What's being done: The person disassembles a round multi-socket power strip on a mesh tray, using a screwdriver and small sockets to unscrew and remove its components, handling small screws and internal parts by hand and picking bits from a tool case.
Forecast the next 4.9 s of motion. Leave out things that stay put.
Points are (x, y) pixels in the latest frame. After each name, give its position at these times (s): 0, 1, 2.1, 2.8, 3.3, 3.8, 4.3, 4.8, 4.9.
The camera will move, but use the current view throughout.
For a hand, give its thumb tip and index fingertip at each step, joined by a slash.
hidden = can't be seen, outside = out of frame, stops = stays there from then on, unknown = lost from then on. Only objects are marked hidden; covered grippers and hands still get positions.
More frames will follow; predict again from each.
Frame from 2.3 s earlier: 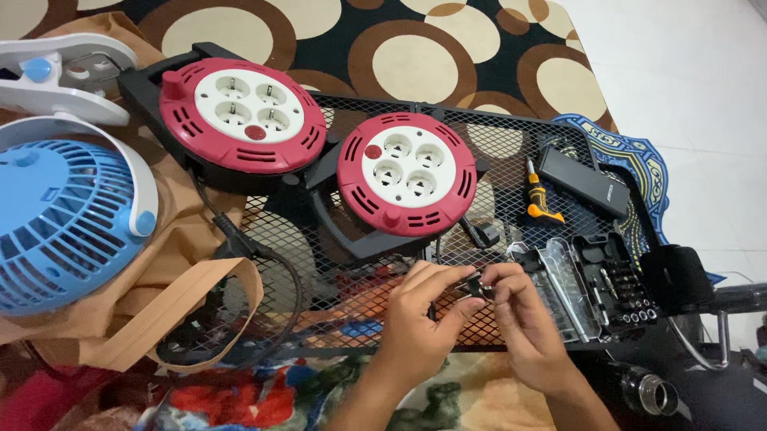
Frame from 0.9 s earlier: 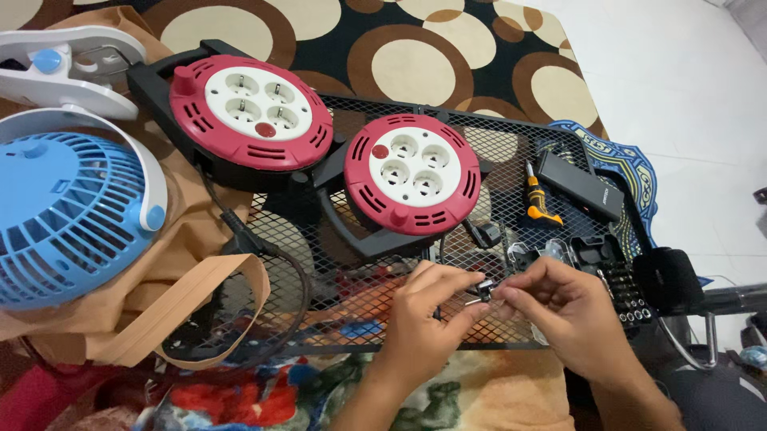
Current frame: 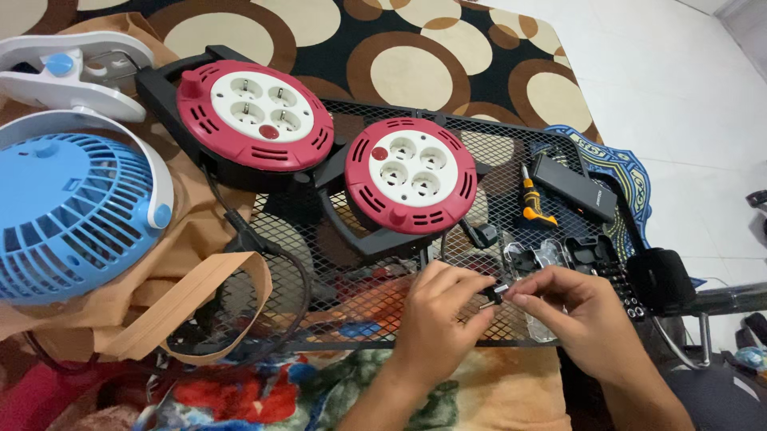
left hand: (492, 313)/(490, 281) (498, 309)/(497, 280) (493, 301)/(477, 274) (491, 301)/(476, 275) (485, 300)/(478, 275) (489, 297)/(483, 271) (492, 295)/(490, 270) (499, 303)/(498, 275) (499, 304)/(497, 276)
right hand: (521, 299)/(516, 297) (526, 309)/(526, 303) (497, 305)/(500, 305) (494, 309)/(498, 301) (489, 304)/(488, 305) (501, 295)/(506, 293) (511, 292)/(515, 291) (519, 291)/(517, 291) (523, 291)/(516, 293)

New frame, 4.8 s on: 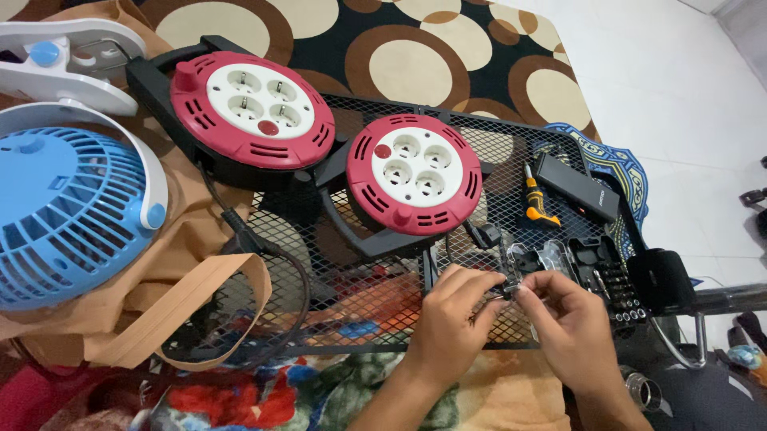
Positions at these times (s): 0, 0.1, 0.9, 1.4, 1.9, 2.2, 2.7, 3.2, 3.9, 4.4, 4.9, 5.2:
small black plug insert with metal pins: (507, 290) (508, 289) (510, 289) (506, 283) (504, 284) (498, 285) (488, 297) (487, 281) (503, 283) (495, 280) (490, 277) (498, 287)
left hand: (502, 305)/(501, 276) (502, 305)/(500, 277) (505, 305)/(501, 277) (507, 298)/(496, 273) (500, 299)/(494, 273) (495, 299)/(489, 272) (484, 309)/(487, 287) (488, 295)/(489, 273) (499, 294)/(502, 270) (495, 293)/(489, 266) (492, 292)/(482, 266) (498, 302)/(493, 275)
right hand: (520, 292)/(518, 291) (524, 292)/(517, 294) (522, 303)/(516, 302) (531, 310)/(527, 309) (518, 297)/(527, 293) (512, 295)/(522, 291) (495, 297)/(501, 291) (492, 286)/(484, 286) (510, 275)/(502, 277) (507, 280)/(506, 281) (502, 291)/(509, 288) (511, 286)/(519, 283)

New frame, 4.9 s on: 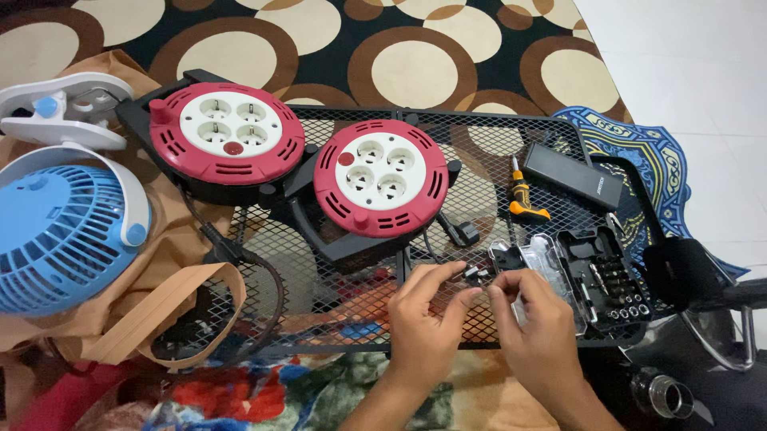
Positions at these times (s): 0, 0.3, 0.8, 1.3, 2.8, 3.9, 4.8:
small black plug insert with metal pins: (476, 275) (483, 286) (487, 286) (485, 285) (483, 292) (489, 283) (486, 286)
left hand: (474, 292)/(463, 265) (480, 301)/(473, 274) (488, 304)/(476, 278) (485, 303)/(473, 278) (476, 306)/(468, 279) (477, 301)/(475, 272) (475, 300)/(475, 268)
right hand: (492, 290)/(500, 286) (500, 285)/(508, 281) (503, 286)/(499, 282) (499, 293)/(494, 288) (502, 295)/(509, 294) (513, 287)/(517, 284) (509, 290)/(516, 283)

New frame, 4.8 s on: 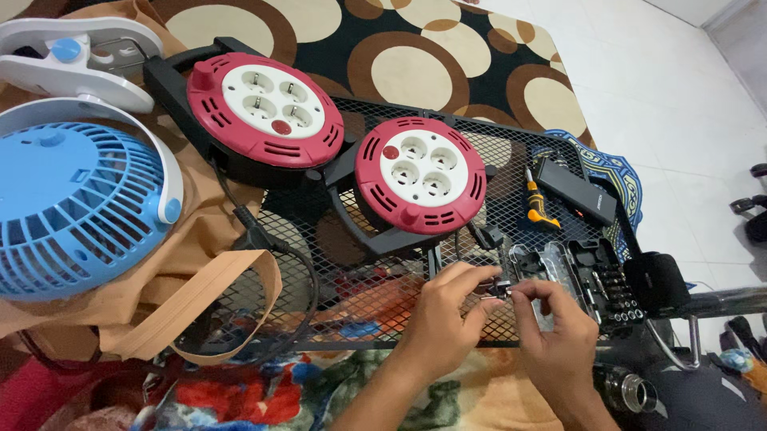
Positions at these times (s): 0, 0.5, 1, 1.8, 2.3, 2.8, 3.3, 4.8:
small black plug insert with metal pins: (500, 289) (503, 284) (499, 283) (495, 282) (493, 282) (485, 285) (472, 288) (464, 284)
left hand: (496, 301)/(496, 271) (510, 296)/(501, 270) (502, 298)/(496, 269) (497, 295)/(491, 268) (494, 294)/(488, 268) (486, 298)/(480, 272) (474, 299)/(466, 273) (471, 293)/(463, 271)
right hand: (517, 294)/(523, 288) (519, 290)/(523, 283) (513, 294)/(519, 278) (506, 301)/(512, 293) (503, 301)/(509, 292) (493, 299)/(502, 289) (481, 305)/(488, 294) (477, 301)/(481, 290)

